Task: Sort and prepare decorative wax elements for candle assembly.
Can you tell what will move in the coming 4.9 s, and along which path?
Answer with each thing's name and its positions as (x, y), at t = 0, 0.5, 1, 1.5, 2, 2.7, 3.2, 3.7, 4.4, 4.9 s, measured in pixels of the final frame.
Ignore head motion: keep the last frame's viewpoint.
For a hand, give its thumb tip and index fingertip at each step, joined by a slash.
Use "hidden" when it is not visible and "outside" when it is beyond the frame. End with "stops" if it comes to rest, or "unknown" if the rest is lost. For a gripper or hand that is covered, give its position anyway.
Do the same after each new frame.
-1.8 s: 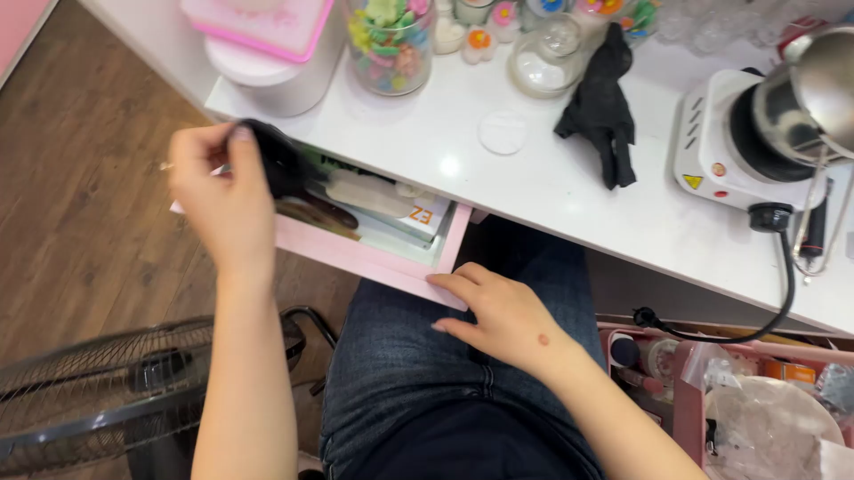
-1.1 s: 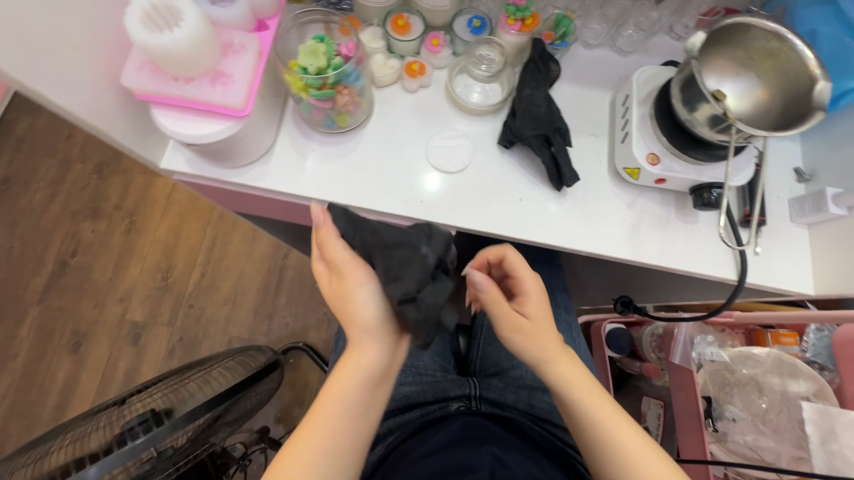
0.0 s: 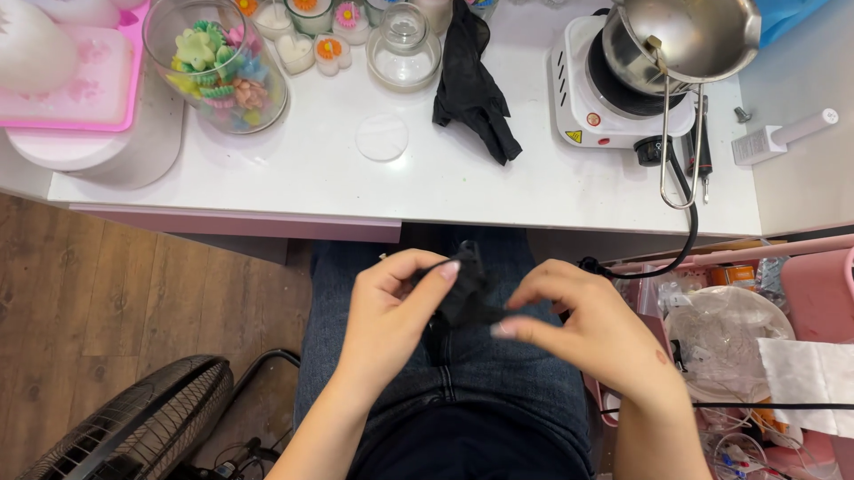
black rubber glove: (464, 293) (452, 285) (472, 268) (446, 256) (395, 245) (450, 242) (482, 238) (482, 258) (500, 323) (487, 286)
left hand: (451, 269)/(457, 269) (454, 270)/(455, 262) (469, 282)/(462, 263) (436, 254)/(438, 256) (377, 239)/(392, 241) (471, 255)/(455, 259) (474, 251)/(440, 271) (455, 242)/(431, 258) (483, 307)/(480, 290) (487, 345)/(467, 325)
right hand: (504, 328)/(516, 310) (481, 282)/(496, 263) (497, 271)/(525, 276) (487, 271)/(480, 262) (583, 221)/(593, 246) (470, 277)/(485, 266) (507, 244)/(520, 211) (514, 237)/(500, 221) (548, 265)/(523, 272) (491, 343)/(513, 327)

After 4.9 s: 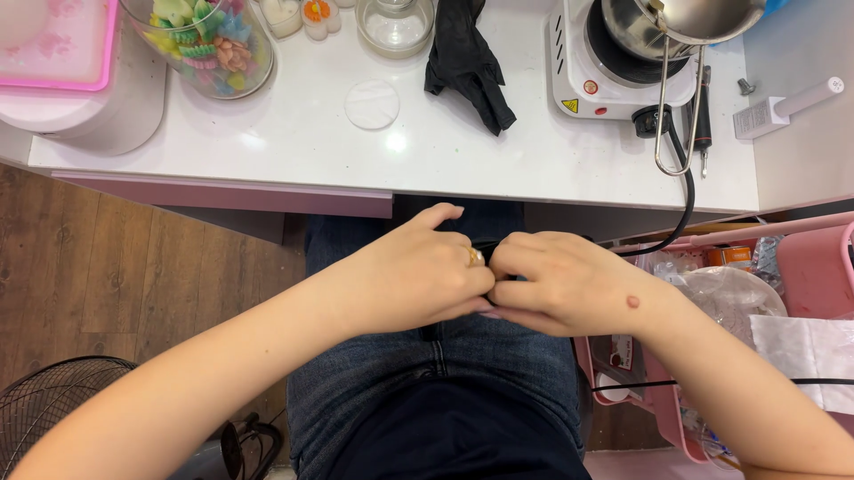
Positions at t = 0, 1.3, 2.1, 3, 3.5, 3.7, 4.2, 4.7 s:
black rubber glove: (486, 259) (472, 293) (459, 294) (493, 249) (495, 284) (505, 290) (488, 295) (515, 286)
left hand: (485, 318)/(465, 297) (472, 318)/(458, 296) (477, 287)/(476, 280) (472, 265)/(468, 251) (531, 234)/(513, 172) (535, 231)/(535, 202) (469, 178)/(526, 231) (498, 210)/(536, 250)
right hand: (489, 316)/(511, 300) (505, 289)/(509, 268) (511, 276)/(506, 272) (505, 259)/(505, 251) (515, 173)/(516, 198) (526, 152)/(531, 179) (536, 156)/(537, 183) (578, 145)/(574, 174)

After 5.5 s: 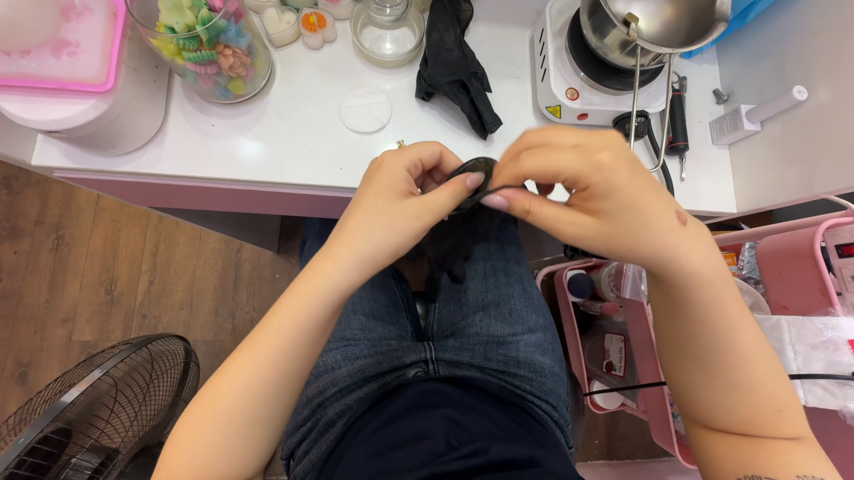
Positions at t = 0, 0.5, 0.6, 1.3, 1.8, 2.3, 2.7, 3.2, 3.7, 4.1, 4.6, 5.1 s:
black rubber glove: (460, 220) (493, 261) (488, 274) (478, 271) (515, 245) (491, 249) (503, 260) (545, 276) (525, 223) (569, 227) (577, 231) (568, 238)
black rubber glove: (452, 67) (452, 67) (452, 67) (452, 67) (452, 67) (452, 67) (452, 67) (452, 67) (452, 67) (452, 67) (452, 67) (429, 71)
left hand: (477, 173)/(460, 187) (492, 223)/(489, 220) (492, 228)/(492, 223) (482, 304)/(483, 295) (523, 298)/(519, 293) (531, 339)/(534, 328) (544, 351)/(543, 339) (461, 237)/(438, 256) (529, 316)/(504, 301) (545, 339)/(527, 332) (506, 228)/(486, 191) (426, 66)/(437, 56)
right hand: (492, 204)/(495, 190) (493, 258)/(488, 257) (496, 256)/(485, 266) (514, 296)/(499, 284) (525, 258)/(518, 257) (509, 239)/(485, 232) (489, 232)/(467, 199) (508, 259)/(493, 204) (569, 157)/(520, 102) (611, 172)/(585, 115) (620, 164)/(574, 116) (612, 158)/(543, 123)

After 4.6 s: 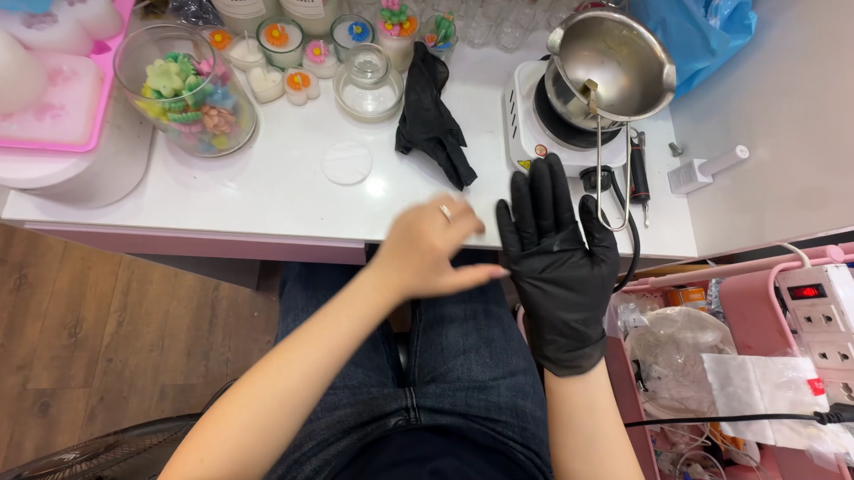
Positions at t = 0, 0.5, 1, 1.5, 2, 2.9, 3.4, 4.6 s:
black rubber glove: (560, 273) (553, 280) (533, 306) (538, 315) (485, 340) (489, 318) (520, 325) (552, 297)
black rubber glove: (430, 117) (420, 127) (428, 226) (464, 297) (415, 295) (426, 273) (446, 328) (442, 336)
left hand: (494, 269)/(475, 235) (416, 123)/(426, 114) (369, 174)/(418, 143) (459, 304)/(414, 300) (407, 290)/(396, 283) (410, 264)/(405, 282) (412, 290)/(400, 304) (427, 321)/(423, 309)
right hand: (597, 212)/(553, 168) (589, 207)/(525, 173) (487, 262)/(464, 245) (480, 285)/(480, 275) (429, 319)/(431, 299) (455, 263)/(449, 260) (476, 295)/(464, 278) (485, 323)/(473, 302)

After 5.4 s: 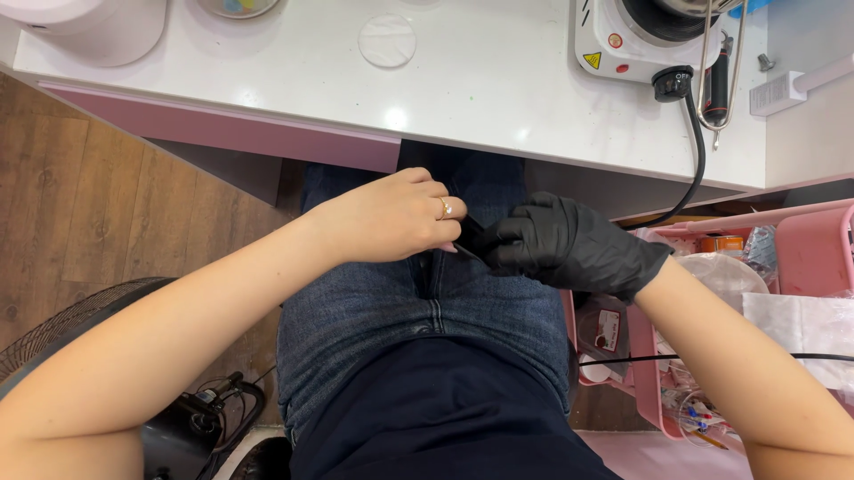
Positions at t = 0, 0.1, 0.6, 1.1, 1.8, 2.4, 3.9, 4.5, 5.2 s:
black rubber glove: (580, 245) (583, 250) (577, 235) (548, 231) (535, 191) (577, 177) (588, 231) (519, 275) (477, 289)
black rubber glove: (471, 237) (475, 245) (477, 236) (480, 258) (483, 265) (505, 213) (479, 232) (454, 203) (433, 195)
left hand: (450, 251)/(440, 236) (453, 258)/(441, 242) (456, 254)/(440, 241) (493, 222)/(485, 175) (534, 207)/(510, 169) (531, 229)/(526, 227) (477, 273)/(455, 266) (452, 246)/(468, 220) (435, 186)/(451, 179)
right hand: (517, 264)/(501, 264) (521, 265)/(502, 264) (506, 249)/(497, 235) (504, 173)/(487, 176) (506, 129)/(501, 159) (589, 101)/(568, 154) (513, 233)/(489, 219) (452, 267)/(454, 254) (418, 269)/(419, 250)

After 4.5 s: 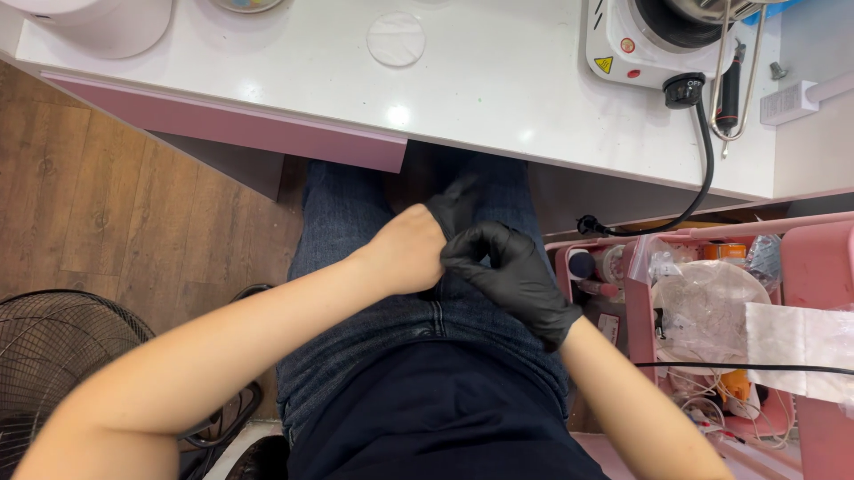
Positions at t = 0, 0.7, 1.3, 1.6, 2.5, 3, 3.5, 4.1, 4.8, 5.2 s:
black rubber glove: (518, 280) (476, 294) (435, 339) (476, 251) hidden hidden (504, 215) (657, 273) (739, 355) outside
black rubber glove: (454, 207) (432, 199) (401, 218) (328, 141) (426, 62) (427, 50) (428, 59) (456, 102) (605, 293) (819, 323)
black power cord with plug: (702, 197) (702, 197) (702, 197) (702, 197) (702, 197) (702, 197) (702, 197) (701, 208) (733, 225) (730, 227)
left hand: (451, 250)/(467, 224) (434, 189)/(450, 182) (349, 155)/(433, 139) (203, 83)/outside (474, 17)/(478, 30) (482, 41)/outside (485, 59)/outside (502, 108)/(514, 51) (648, 324)/(647, 312) outside
right hand: (450, 271)/(453, 258) (417, 273)/(418, 254) (363, 342)/(361, 321) (404, 240)/(428, 207) unknown

